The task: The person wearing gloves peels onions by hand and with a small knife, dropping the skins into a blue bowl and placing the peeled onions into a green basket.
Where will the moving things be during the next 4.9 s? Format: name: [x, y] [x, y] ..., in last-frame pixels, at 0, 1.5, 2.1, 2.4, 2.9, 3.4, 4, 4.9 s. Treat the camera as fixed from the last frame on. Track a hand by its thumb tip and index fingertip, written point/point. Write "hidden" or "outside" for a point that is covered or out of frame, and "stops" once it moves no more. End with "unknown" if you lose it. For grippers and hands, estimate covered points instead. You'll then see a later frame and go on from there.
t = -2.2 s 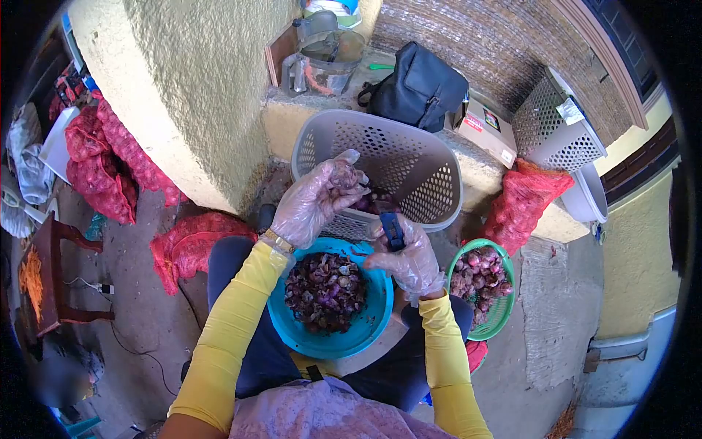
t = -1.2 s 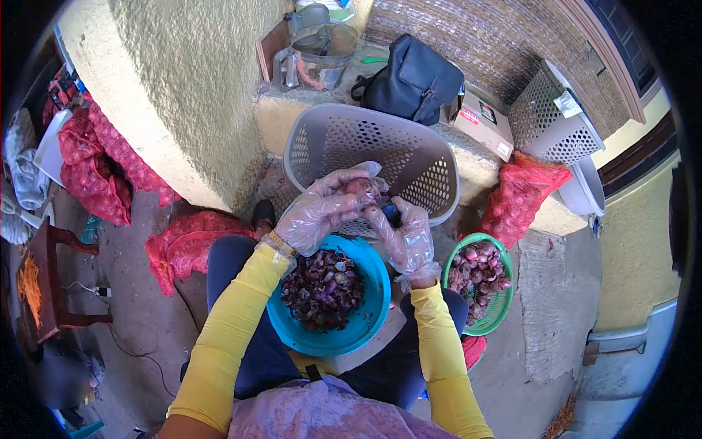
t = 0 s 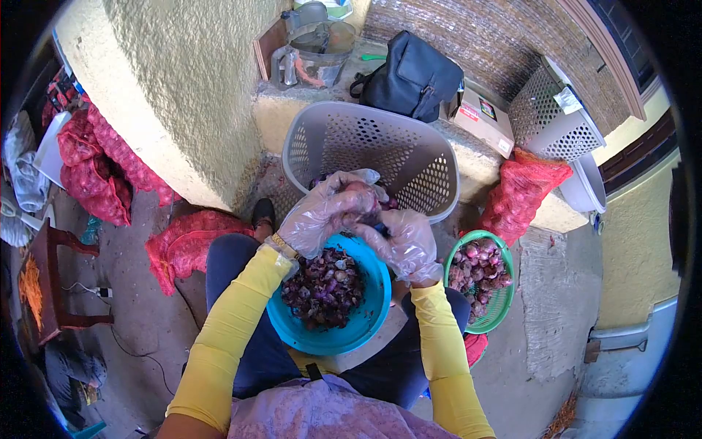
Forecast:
small knife with dark blue handle: [376, 225] [393, 212] [367, 244] [396, 217] [392, 218] [396, 217] [389, 219] [393, 214]
left hand: [358, 198]/[370, 178] [356, 202]/[370, 171] [348, 188]/[362, 166] [355, 194]/[373, 173] [358, 201]/[377, 181] [357, 200]/[377, 181] [359, 201]/[376, 182] [360, 224]/[372, 181]
right hand: [355, 229]/[362, 219] [374, 209]/[377, 224] [347, 259]/[367, 242] [362, 231]/[384, 218] [367, 222]/[382, 215] [367, 225]/[385, 212] [363, 224]/[379, 219] [372, 214]/[381, 214]

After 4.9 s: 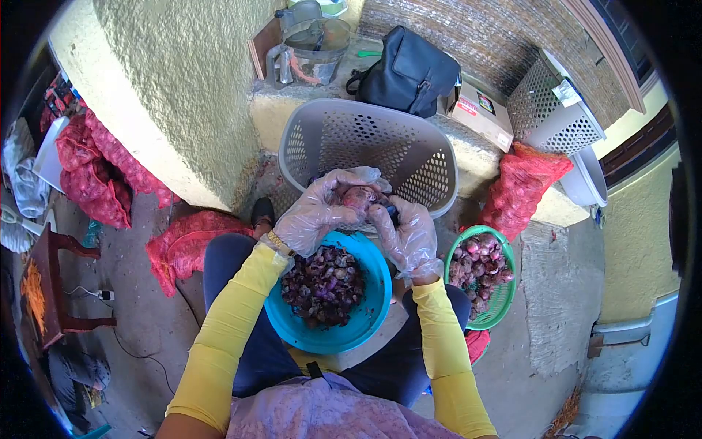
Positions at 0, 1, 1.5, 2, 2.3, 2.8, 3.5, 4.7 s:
left hand: [356, 221]/[367, 178] [354, 198]/[372, 176] [358, 198]/[375, 188] [353, 190]/[373, 183] [355, 196]/[374, 191] [354, 196]/[370, 194] [340, 181]/[358, 180] [354, 223]/[370, 179]
right hand: [368, 211]/[377, 211] [360, 228]/[388, 215] [360, 225]/[380, 209] [356, 234]/[384, 220] [362, 227]/[387, 212] [363, 221]/[379, 215] [354, 239]/[375, 219] [364, 220]/[388, 215]

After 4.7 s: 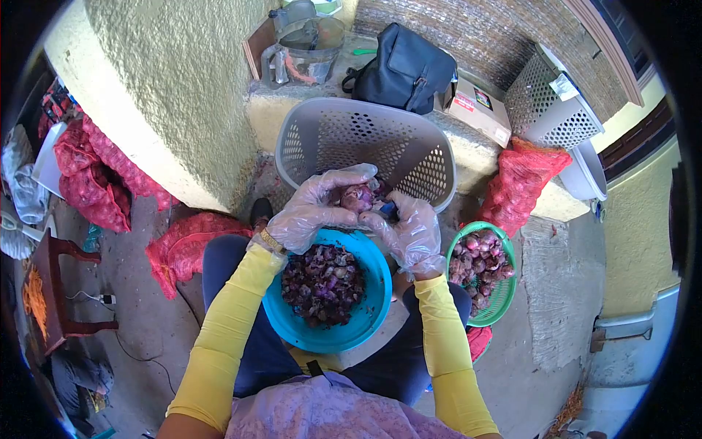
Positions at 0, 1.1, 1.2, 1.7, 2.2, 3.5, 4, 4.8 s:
small knife with dark blue handle: [386, 209] [381, 224] [381, 226] [389, 212] [384, 217] [387, 210] [386, 213] [374, 221]
left hand: [351, 221]/[365, 177] [352, 225]/[366, 183] [351, 221]/[364, 180] [352, 223]/[371, 185] [353, 221]/[369, 182] [355, 217]/[368, 179] [354, 219]/[365, 177] [348, 196]/[357, 182]
right hand: [360, 218]/[385, 213] [361, 228]/[365, 221] [359, 234]/[366, 223] [361, 225]/[383, 214] [361, 224]/[372, 216] [363, 217]/[385, 212] [365, 215]/[382, 219] [355, 227]/[371, 219]

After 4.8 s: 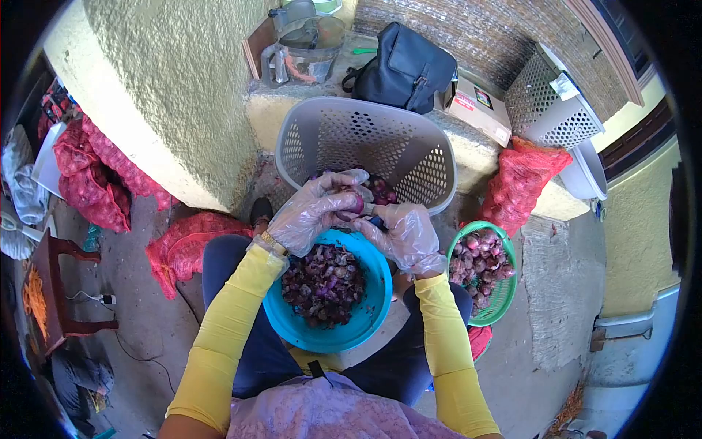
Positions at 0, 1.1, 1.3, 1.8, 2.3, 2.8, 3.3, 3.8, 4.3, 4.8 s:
small knife with dark blue handle: [374, 221] [378, 214] [376, 217] [364, 232] [373, 213] [371, 216] [374, 214] [371, 219] [356, 238] [375, 211]
left hand: [349, 196]/[358, 182] [347, 190]/[368, 191] [348, 191]/[368, 191] [339, 186]/[359, 184] [342, 188]/[352, 190] [343, 182]/[364, 183] [343, 184]/[365, 189] [343, 185]/[361, 190] [336, 179]/[355, 181] [340, 180]/[361, 182]
right hand: [356, 227]/[372, 219] [352, 229]/[368, 205] [353, 227]/[366, 207] [345, 245]/[358, 227] [349, 227]/[373, 212] [347, 229]/[360, 198] [348, 226]/[363, 202] [350, 225]/[363, 206] [341, 251]/[363, 238] [349, 227]/[366, 205]

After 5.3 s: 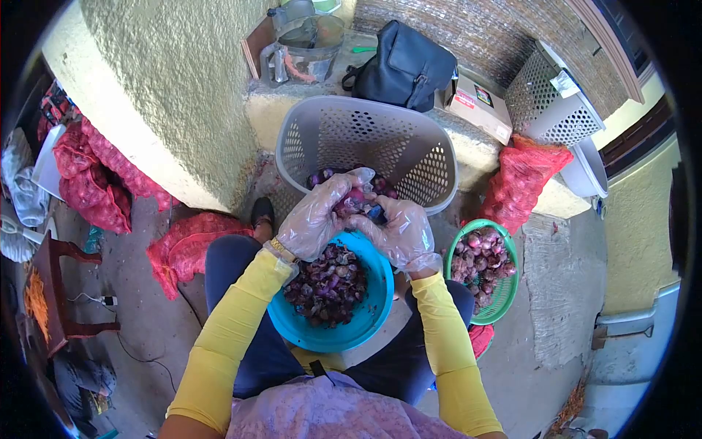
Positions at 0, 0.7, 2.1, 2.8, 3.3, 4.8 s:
small knife with dark blue handle: [374, 213] [375, 214] [371, 210] [371, 224] [367, 242] [379, 213]
left hand: [340, 179]/[361, 180] [344, 183]/[365, 180] [338, 179]/[363, 177] [353, 187]/[368, 179] [335, 169]/[360, 173] [349, 177]/[368, 200]
right hand: [349, 224]/[365, 201] [355, 218]/[365, 206] [347, 223]/[371, 211] [354, 232]/[367, 226] [351, 267]/[368, 242] [362, 214]/[370, 213]

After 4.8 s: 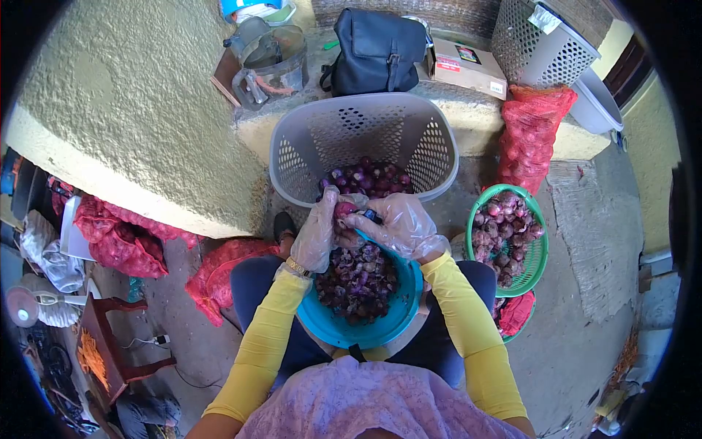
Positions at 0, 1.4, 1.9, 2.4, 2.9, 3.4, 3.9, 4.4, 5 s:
small knife with dark blue handle: [370, 215] [365, 232] [373, 229] [509, 201] [529, 215] [543, 225] [526, 208] [390, 203] [392, 227]
red onion: [344, 213] [337, 197] hidden hidden hidden hidden hidden hidden hidden
red onion: hidden hidden hidden hidden hidden hidden [511, 206] [363, 206] [330, 212]
left hand: [329, 189]/[360, 202] [322, 189]/[337, 186] [342, 191]/[355, 189] [340, 192]/[355, 187] [337, 193]/[353, 187] [335, 190]/[351, 185] [348, 195]/[354, 180] [374, 232]/[364, 184] [340, 235]/[336, 183]
right hand: [351, 221]/[363, 216] [356, 250]/[368, 235] [360, 244]/[375, 224] [494, 206]/[509, 188] [525, 239]/[542, 236] [530, 220]/[549, 226] [504, 206]/[507, 196] [361, 221]/[368, 201] [382, 251]/[373, 233]

